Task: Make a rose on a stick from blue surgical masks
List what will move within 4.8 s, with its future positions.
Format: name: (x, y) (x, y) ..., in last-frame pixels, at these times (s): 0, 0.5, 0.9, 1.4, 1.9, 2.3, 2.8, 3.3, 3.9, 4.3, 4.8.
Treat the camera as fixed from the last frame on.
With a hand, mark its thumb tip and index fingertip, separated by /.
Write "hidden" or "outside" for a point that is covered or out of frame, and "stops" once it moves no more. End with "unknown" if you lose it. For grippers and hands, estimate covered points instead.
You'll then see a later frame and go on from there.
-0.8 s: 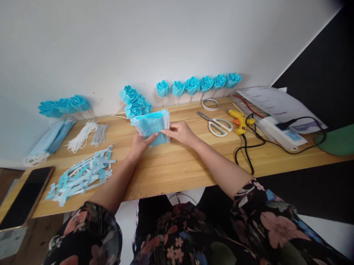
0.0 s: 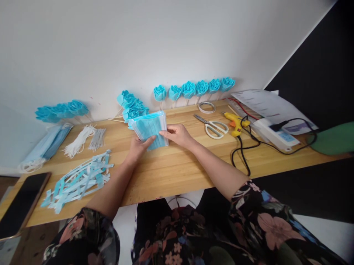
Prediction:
left hand: (158, 137)/(155, 132) (157, 137)/(154, 132) (156, 135)/(155, 133) (154, 134)/(154, 131) (155, 134)/(154, 133) (155, 134)/(154, 133) (151, 131)/(151, 129) (149, 131)/(149, 130) (154, 133)/(153, 132) stops
right hand: (159, 132)/(165, 138) (159, 133)/(169, 137) (158, 133)/(167, 138) (159, 133)/(162, 136) (158, 134)/(158, 134) (158, 133)/(158, 133) (159, 133)/(160, 135) (158, 131)/(170, 135) stops

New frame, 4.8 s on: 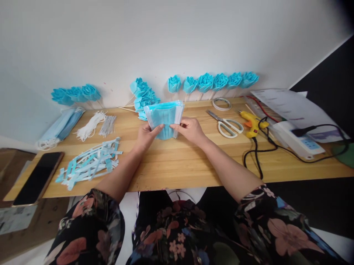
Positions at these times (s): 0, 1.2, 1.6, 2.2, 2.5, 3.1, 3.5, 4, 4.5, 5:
right hand: (169, 124)/(179, 131) (168, 126)/(174, 130) (170, 124)/(172, 125) (170, 123)/(173, 128) (170, 124)/(172, 125) (168, 127)/(171, 130) (168, 127)/(172, 130) (166, 132)/(170, 132) (170, 124)/(173, 128) (167, 128)/(170, 128)

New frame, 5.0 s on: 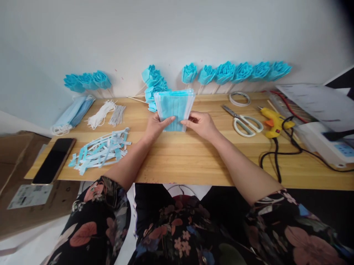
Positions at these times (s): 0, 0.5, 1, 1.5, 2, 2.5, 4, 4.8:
stack of trimmed blue masks: (174, 110) (174, 110) (175, 111) (175, 113) (176, 121) (179, 109) (174, 109) (175, 111)
right hand: (179, 121)/(181, 122) (180, 120)/(184, 122) (183, 116)/(187, 120) (181, 118)/(184, 121) (179, 125)/(184, 126) (184, 116)/(186, 119) (181, 120)/(186, 125) (182, 119)/(187, 124)

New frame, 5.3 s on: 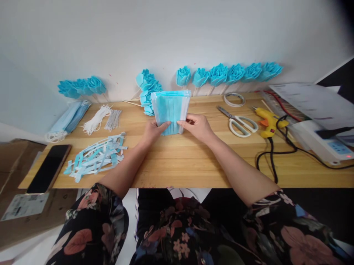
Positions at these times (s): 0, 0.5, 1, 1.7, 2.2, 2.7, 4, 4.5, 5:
stack of trimmed blue masks: (170, 113) (170, 114) (169, 116) (172, 119) (174, 120) (170, 119) stops
left hand: (172, 121)/(171, 121) (168, 118)/(168, 116) (175, 126)/(170, 118) (176, 131)/(174, 130) (178, 129)/(179, 133) (174, 125)/(166, 134) (173, 122)/(168, 130) (173, 122)/(177, 126) unknown
right hand: (177, 121)/(186, 127) (178, 119)/(186, 126) (176, 121)/(185, 128) (178, 121)/(181, 123) (181, 117)/(184, 126) (179, 114)/(184, 101) (178, 116)/(182, 100) (182, 111)/(187, 95) (185, 112)/(184, 111)

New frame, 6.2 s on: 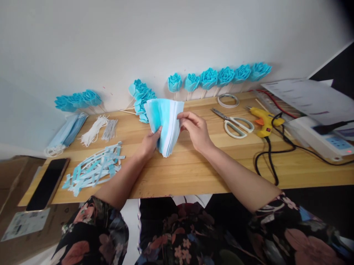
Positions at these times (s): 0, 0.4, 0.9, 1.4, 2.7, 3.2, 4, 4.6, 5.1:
stack of trimmed blue masks: (165, 124) (167, 125) (166, 125) (165, 126) (167, 126) (166, 124) (162, 115) stops
right hand: (179, 117)/(177, 120) (174, 120)/(175, 125) (177, 116)/(179, 124) (176, 116)/(183, 114) (180, 114)/(185, 123) (182, 112)/(182, 115) (170, 127)/(172, 127) (169, 130)/(171, 128) (168, 131)/(167, 120)

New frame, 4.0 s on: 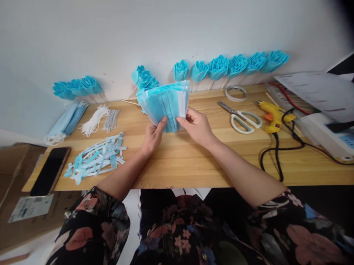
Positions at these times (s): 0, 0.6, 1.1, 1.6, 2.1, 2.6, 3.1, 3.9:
left hand: (167, 117)/(169, 119) (172, 121)/(169, 116) (171, 121)/(169, 114) (172, 122)/(171, 117) (170, 119)/(169, 111) (173, 121)/(171, 116) stops
right hand: (174, 119)/(176, 119) (173, 123)/(175, 120) (172, 123)/(171, 111) unknown

